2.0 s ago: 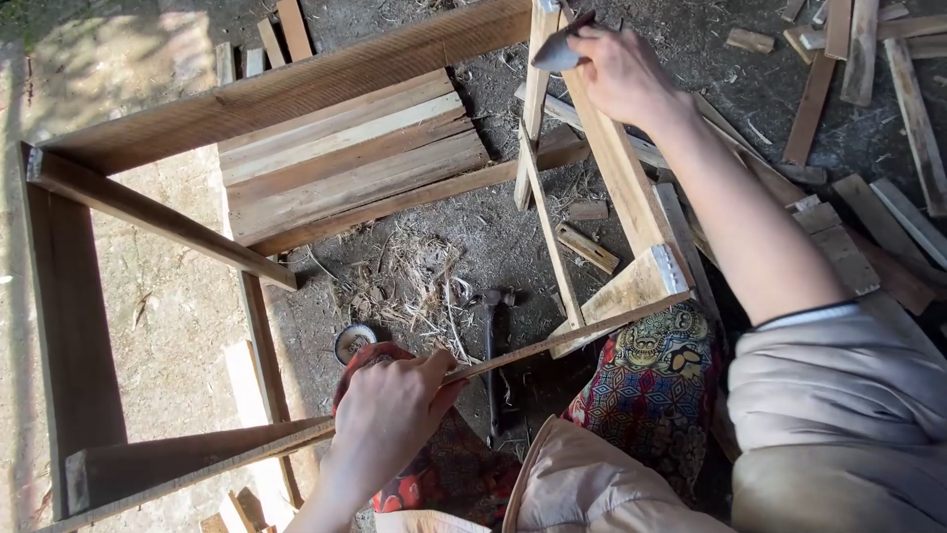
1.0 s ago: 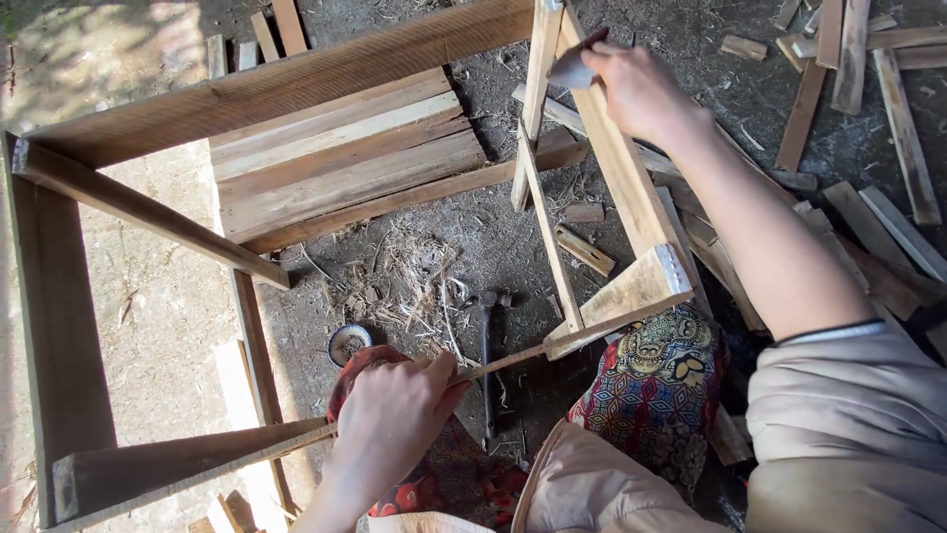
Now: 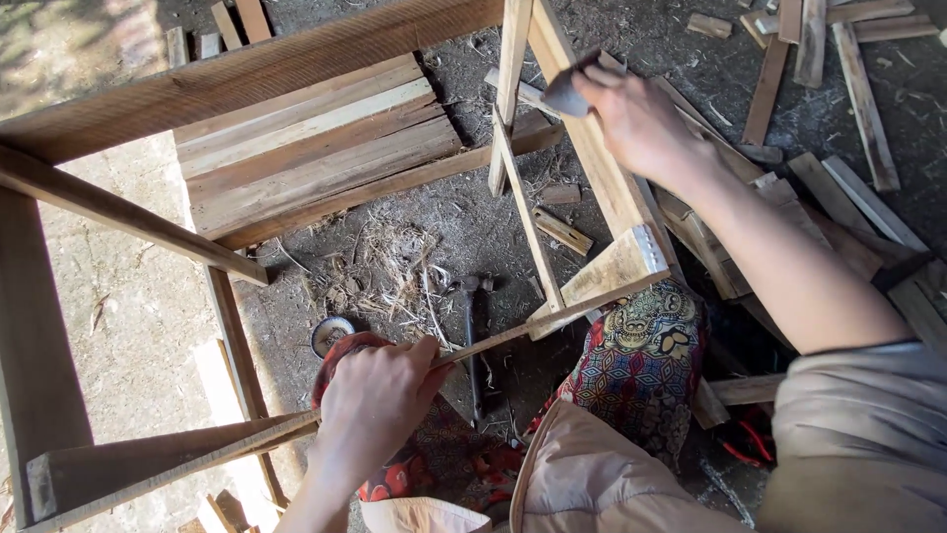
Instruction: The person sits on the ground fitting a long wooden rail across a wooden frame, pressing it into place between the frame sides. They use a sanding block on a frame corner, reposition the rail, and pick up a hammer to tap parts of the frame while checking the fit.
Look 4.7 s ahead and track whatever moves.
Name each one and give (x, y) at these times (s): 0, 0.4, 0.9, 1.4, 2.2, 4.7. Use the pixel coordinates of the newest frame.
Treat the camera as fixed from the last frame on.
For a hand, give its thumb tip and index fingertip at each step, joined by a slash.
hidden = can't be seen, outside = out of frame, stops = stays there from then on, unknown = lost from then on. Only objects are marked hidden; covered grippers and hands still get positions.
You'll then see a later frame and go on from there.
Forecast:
folded sandpaper: (568, 87) (621, 209) (560, 80) outside (217, 63) hidden
wooden frame with long rail: (444, 360) (449, 356) (447, 366) (426, 376) (359, 412) (424, 347)
left hand: (440, 365)/(417, 367) (437, 365)/(417, 364) (441, 370)/(421, 370) (439, 375)/(416, 374) (438, 373)/(430, 375) (449, 344)/(427, 333)
right hand: (619, 101)/(584, 77) (684, 229)/(632, 196) (616, 89)/(579, 74) outside (243, 69)/(212, 38) unknown

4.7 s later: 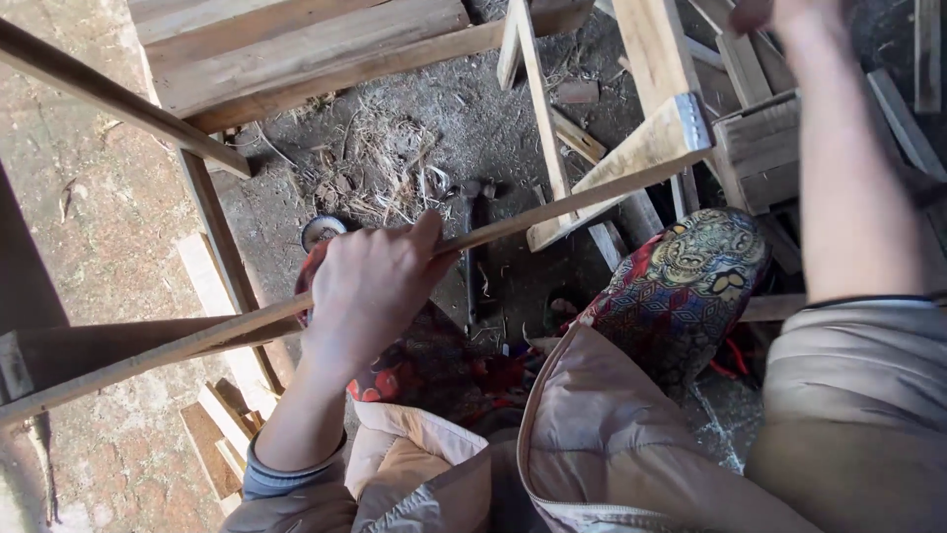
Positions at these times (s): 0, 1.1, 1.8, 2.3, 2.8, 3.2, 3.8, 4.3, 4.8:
claw hammer: (472, 244) (473, 256) (468, 237) (466, 166) (455, 145) (441, 150) (454, 149) (484, 147) (504, 146)
wooden frame with long rail: (414, 258) (408, 292) (422, 314) (434, 315) (435, 311) (436, 305) (442, 305) (440, 308) (439, 316)
left hand: (441, 256)/(418, 243) (475, 309)/(456, 298) (480, 277)/(473, 286) (482, 196)/(484, 201) (477, 175)/(473, 175) (474, 170)/(467, 170) (483, 169)/(479, 171) (502, 172)/(500, 172) (514, 175)/(511, 173)

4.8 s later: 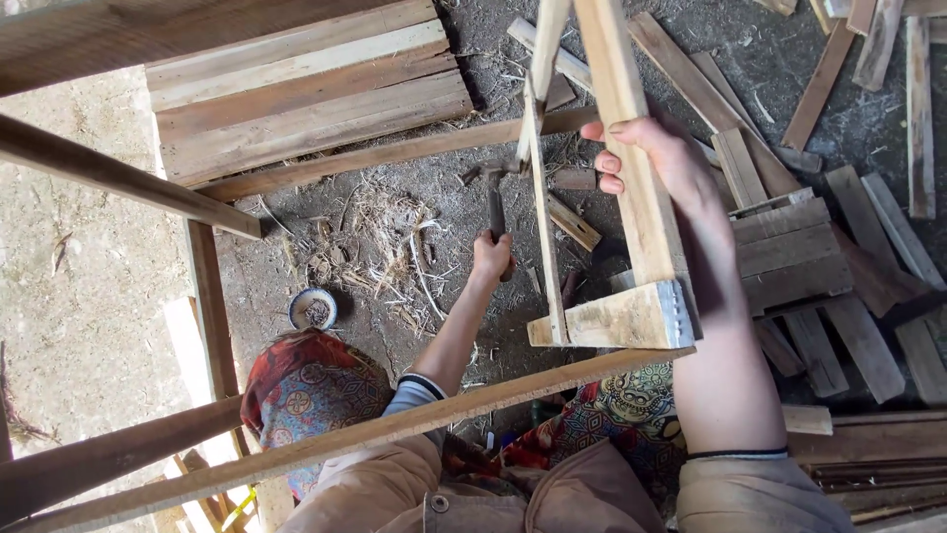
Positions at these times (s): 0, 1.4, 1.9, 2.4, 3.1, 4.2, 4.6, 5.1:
claw hammer: (496, 209) (414, 273) stops
wooden frame with long rail: (402, 423) (388, 376) (380, 381) (370, 388) (359, 410) (354, 422) (357, 420) (354, 380)
left hand: (504, 237)/(501, 234) (438, 426)/(449, 377) outside outside outside outside outside outside
right hand: (621, 138)/(594, 89) (649, 123)/(611, 113) unknown

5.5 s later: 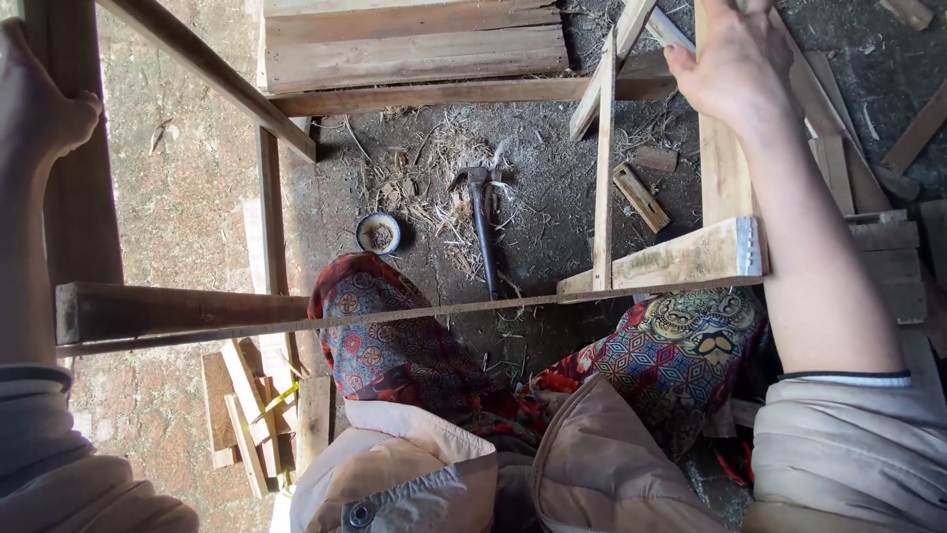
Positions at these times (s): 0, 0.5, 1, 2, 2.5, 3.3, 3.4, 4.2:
wooden frame with long rail: (422, 312) (424, 311) (427, 313) (417, 275) (429, 259) (412, 280) (412, 285) (425, 287)
left hand: (77, 103)/(19, 28) (81, 103)/(25, 38) (79, 108)/(28, 36) (95, 176)/(32, 88) (117, 175)/(103, 148) (91, 187)/(40, 103) (86, 187)/(39, 109) (88, 115)/(84, 117)
right hand: (677, 49)/outside (677, 50)/(700, 9) (677, 55)/(696, 16) (712, 35)/(740, 33) (788, 22)/(789, 1) (730, 159)/(716, 119) (728, 163)/(701, 130) (691, 72)/outside

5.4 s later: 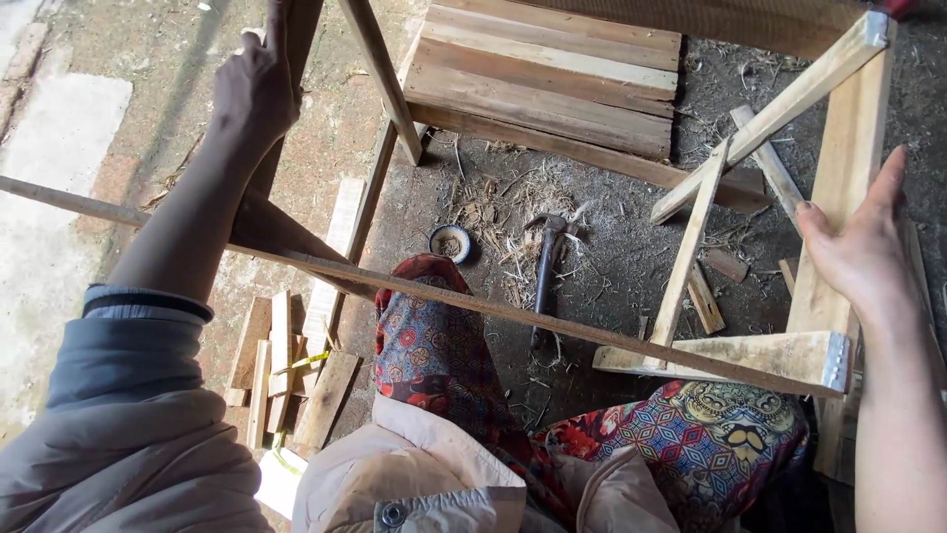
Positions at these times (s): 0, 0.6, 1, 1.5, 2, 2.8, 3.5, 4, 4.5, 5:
claw hammer: (546, 272) (546, 272) (546, 272) (546, 272) (546, 272) (546, 272) (546, 268) (547, 281) (553, 320) (544, 313)
wooden frame with long rail: (511, 312) (500, 318) (496, 319) (493, 322) (495, 325) (494, 335) (500, 343) (491, 335) (482, 328) (484, 321)
left hand: (289, 76)/outside (280, 88)/outside (280, 97)/outside (273, 95)/outside (269, 95)/outside (266, 91)/(251, 1) (272, 95)/(257, 6) (265, 97)/(255, 4) (262, 88)/outside (262, 85)/outside
right hand: (808, 212)/(904, 152) (793, 208)/(879, 149) (786, 207)/(868, 148) (790, 208)/(878, 150) (811, 207)/(887, 159) (536, 341)/(539, 316) (528, 329)/(551, 292) (528, 319)/(522, 316) (531, 333)/(521, 328) (520, 337)/(517, 338)

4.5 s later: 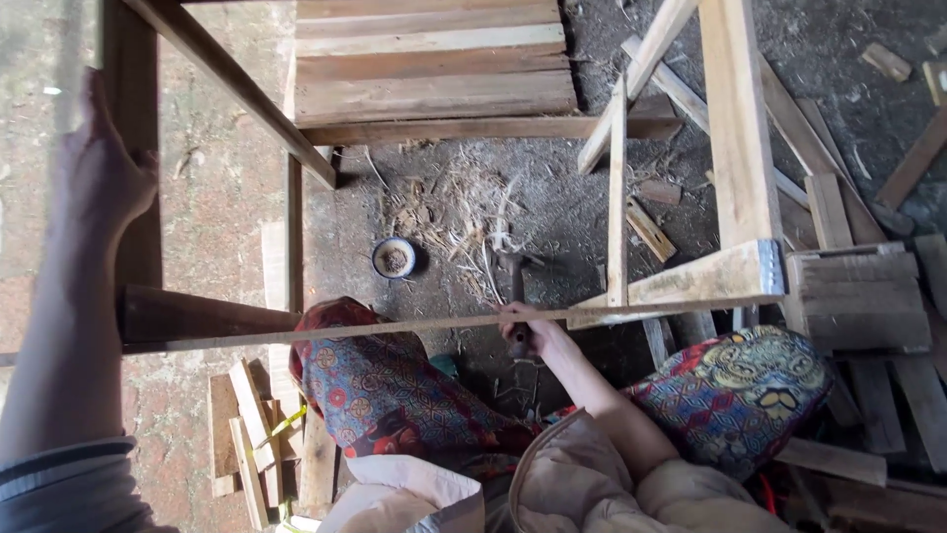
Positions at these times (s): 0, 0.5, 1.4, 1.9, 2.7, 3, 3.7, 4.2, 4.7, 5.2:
folded sandpaper: hidden hidden hidden hidden hidden (790, 189) (721, 15) outside (731, 116) (773, 232)
claw hammer: (516, 293) (506, 289) (517, 273) stops
wooden frame with long rail: (451, 323) (452, 316) hidden hidden (451, 320) (446, 321) (443, 325) (450, 347) (431, 323) (417, 306)
right hand: (504, 311)/(494, 309) (497, 317)/(494, 319) (525, 331)/(524, 323) (673, 316)/(672, 323) (724, 185)/(727, 205) (786, 167)/(774, 197) (759, 16)/outside outside (775, 134)/(742, 95) (799, 291)/(794, 228)

